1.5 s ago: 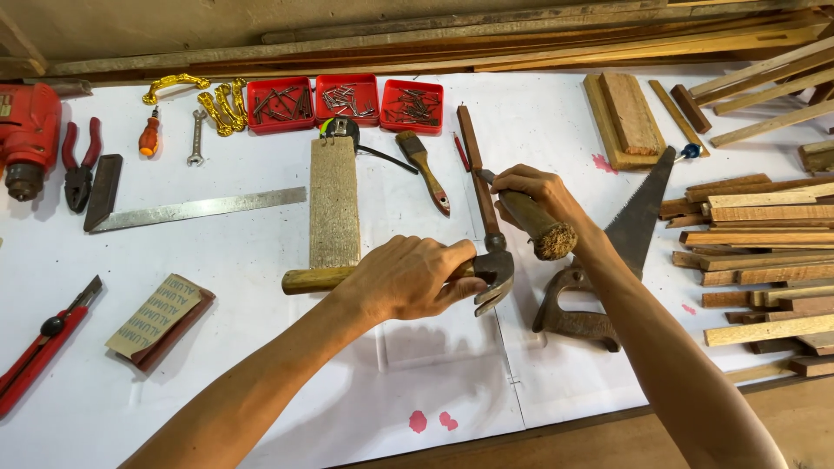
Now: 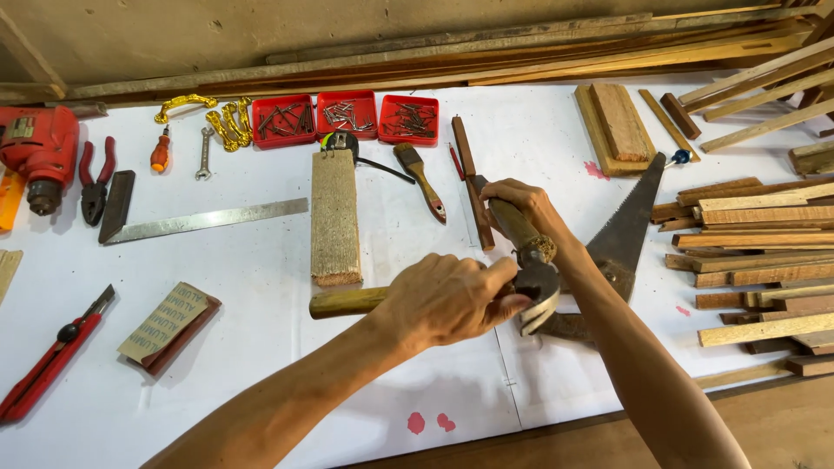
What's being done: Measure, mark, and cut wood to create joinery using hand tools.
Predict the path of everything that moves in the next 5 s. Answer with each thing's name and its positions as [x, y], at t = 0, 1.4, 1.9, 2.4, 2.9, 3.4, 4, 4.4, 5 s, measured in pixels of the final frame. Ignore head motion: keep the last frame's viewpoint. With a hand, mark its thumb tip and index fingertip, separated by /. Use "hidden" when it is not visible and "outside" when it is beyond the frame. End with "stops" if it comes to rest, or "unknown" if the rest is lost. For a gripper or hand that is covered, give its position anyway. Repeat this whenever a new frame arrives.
claw hammer with wooden handle: [437, 297] [385, 287] [393, 286] stops
chisel with wooden handle: [511, 221] [536, 169] [537, 136] [514, 91] [520, 86] stops
dark brown notched wood stick: [472, 182] [472, 182] [472, 182] [472, 182] [472, 182] [472, 182] [474, 168] [470, 153] [431, 197]
left hand: [529, 301]/[495, 283] [467, 220]/[453, 177] [489, 169]/[482, 165] [475, 101]/[479, 87] [481, 104]/[481, 86] [463, 165]/[463, 159] [460, 197]/[458, 191] [458, 177]/[463, 144] [429, 207]/[419, 194]
right hand: [487, 217]/[481, 193] [496, 178]/[505, 166] [522, 134]/[510, 150] [510, 124]/[529, 90] [504, 123]/[520, 92] [493, 171]/[493, 159] [471, 195]/[483, 182] [485, 199]/[492, 174] [465, 212]/[462, 195]

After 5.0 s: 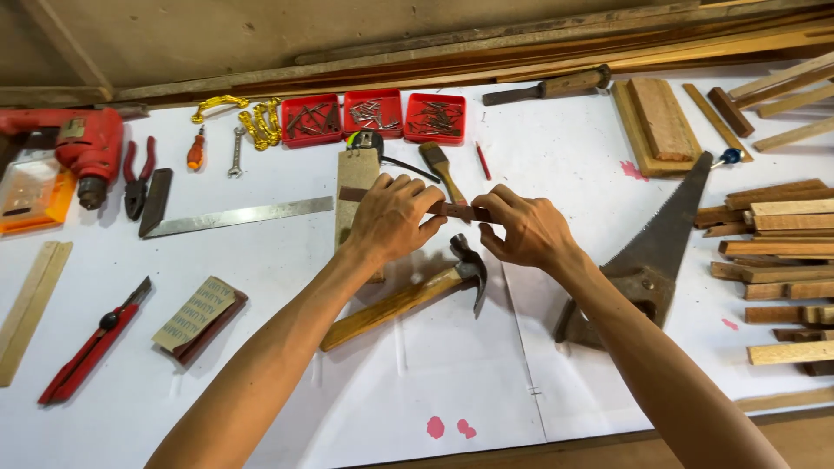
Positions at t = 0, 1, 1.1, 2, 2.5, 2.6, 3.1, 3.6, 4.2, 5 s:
dark brown notched wood stick: [446, 210] [338, 235] [338, 235] [338, 228] [334, 238] [336, 239] [351, 238] [345, 235] [349, 241] [337, 221]
left hand: [444, 220]/[433, 206] [332, 250]/[334, 230] [333, 252]/[336, 230] [330, 242]/[329, 226] [338, 238]/[332, 229] [345, 238]/[339, 239] [355, 228]/[351, 225] [363, 264]/[341, 221] [365, 261]/[343, 222] [275, 314]/[266, 315]
right hand: [483, 226]/[479, 208] [372, 242]/[366, 222] [375, 239]/[369, 225] [364, 228]/[363, 210] [350, 228]/[344, 196] [353, 226]/[348, 196] [365, 227]/[352, 193] [361, 266]/[354, 194] [363, 268]/[357, 199] [313, 266]/[317, 261]

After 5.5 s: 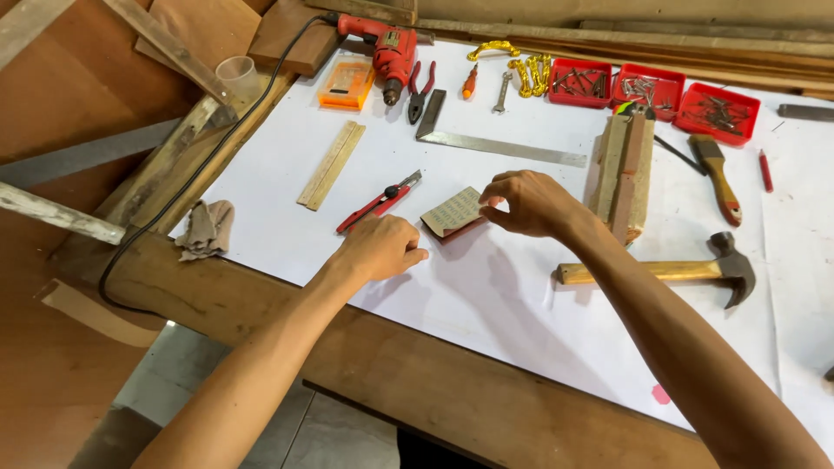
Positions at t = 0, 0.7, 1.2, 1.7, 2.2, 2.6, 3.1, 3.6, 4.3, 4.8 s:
dark brown notched wood stick: [627, 180] [627, 180] [627, 180] [627, 180] [627, 180] [617, 202] stops
red utility knife: [379, 203] [379, 191] [393, 189] [523, 219] [551, 191] [558, 175] [564, 167] [562, 171] stops
left hand: [424, 255]/[391, 259] [395, 211]/[383, 195] [406, 201]/[400, 189] [539, 236]/[531, 210] [568, 209]/[569, 189] [587, 188]/[563, 187] [595, 192]/[576, 180] [595, 194]/[573, 184] stops
right hand: [484, 210]/[485, 207] [403, 196]/[397, 185] [422, 198]/[427, 184] [547, 228]/[556, 218] [609, 242]/[621, 177] [604, 229]/[635, 151] stops

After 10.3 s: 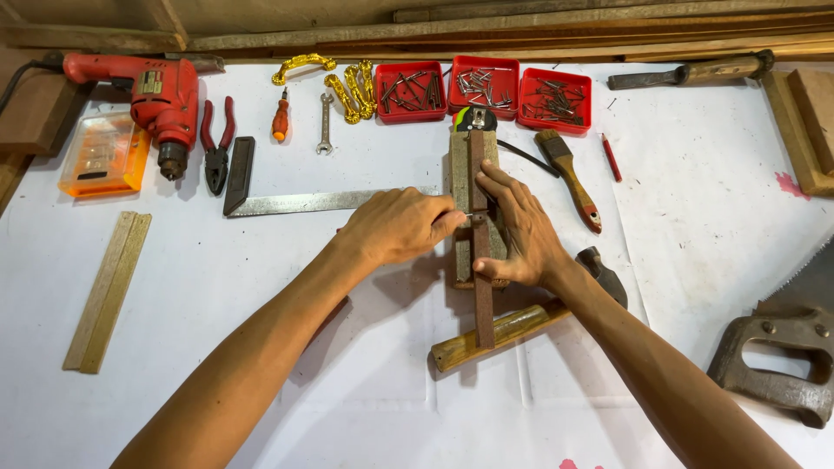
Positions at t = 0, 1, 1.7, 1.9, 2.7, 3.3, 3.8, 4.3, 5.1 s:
dark brown notched wood stick: [480, 237] [476, 238] [476, 241] [476, 240] [462, 226] stops
red utility knife: [412, 224] [399, 243] [412, 222] [411, 231] [395, 239] [369, 289] stops
thin pale wood strip: [99, 290] [99, 290] [99, 290] [99, 290] [99, 290] [99, 290] [99, 290] [73, 290] [57, 267]
left hand: [463, 218]/[440, 228] [460, 218]/[428, 248] [467, 212]/[431, 232] [466, 222]/[433, 244] [426, 208]/[410, 231] [431, 287]/[405, 265] [216, 339]/[195, 315] [61, 317]/[40, 318] [18, 284]/[14, 275]
right hand: [472, 266]/[482, 175] [471, 267]/[479, 177] [471, 266]/[480, 180] [472, 266]/[480, 179] [464, 254]/[482, 184] [454, 247]/[478, 209] [243, 300]/[221, 260] [122, 295]/[85, 254] [64, 236]/[7, 208]

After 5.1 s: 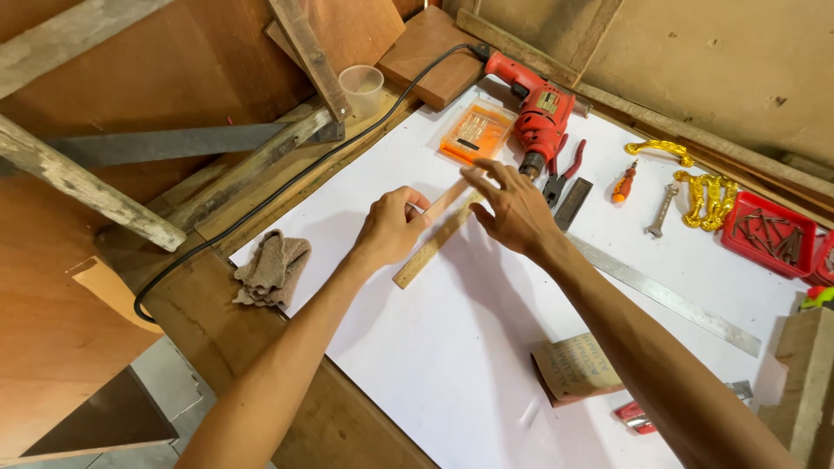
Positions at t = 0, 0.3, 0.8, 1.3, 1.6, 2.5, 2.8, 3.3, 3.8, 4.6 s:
dark brown notched wood stick: outside outside outside [823, 455] [791, 435] [793, 437] [796, 438] [799, 438] [796, 435] [791, 431]
thin pale wood strip: [427, 215] [482, 239] [693, 327] [745, 343] [710, 345] [715, 358] [710, 354] [719, 361] [706, 351] [711, 352]
left hand: [425, 220]/[422, 211] [475, 251]/[477, 238] [831, 412]/outside outside outside/[789, 401] outside/[793, 401] [828, 425]/[782, 395] outside/[793, 402] [822, 419]/[776, 389] [828, 419]/[783, 390]
right hand: [474, 208]/[464, 171] [549, 233]/[547, 215] outside outside outside outside outside outside outside outside

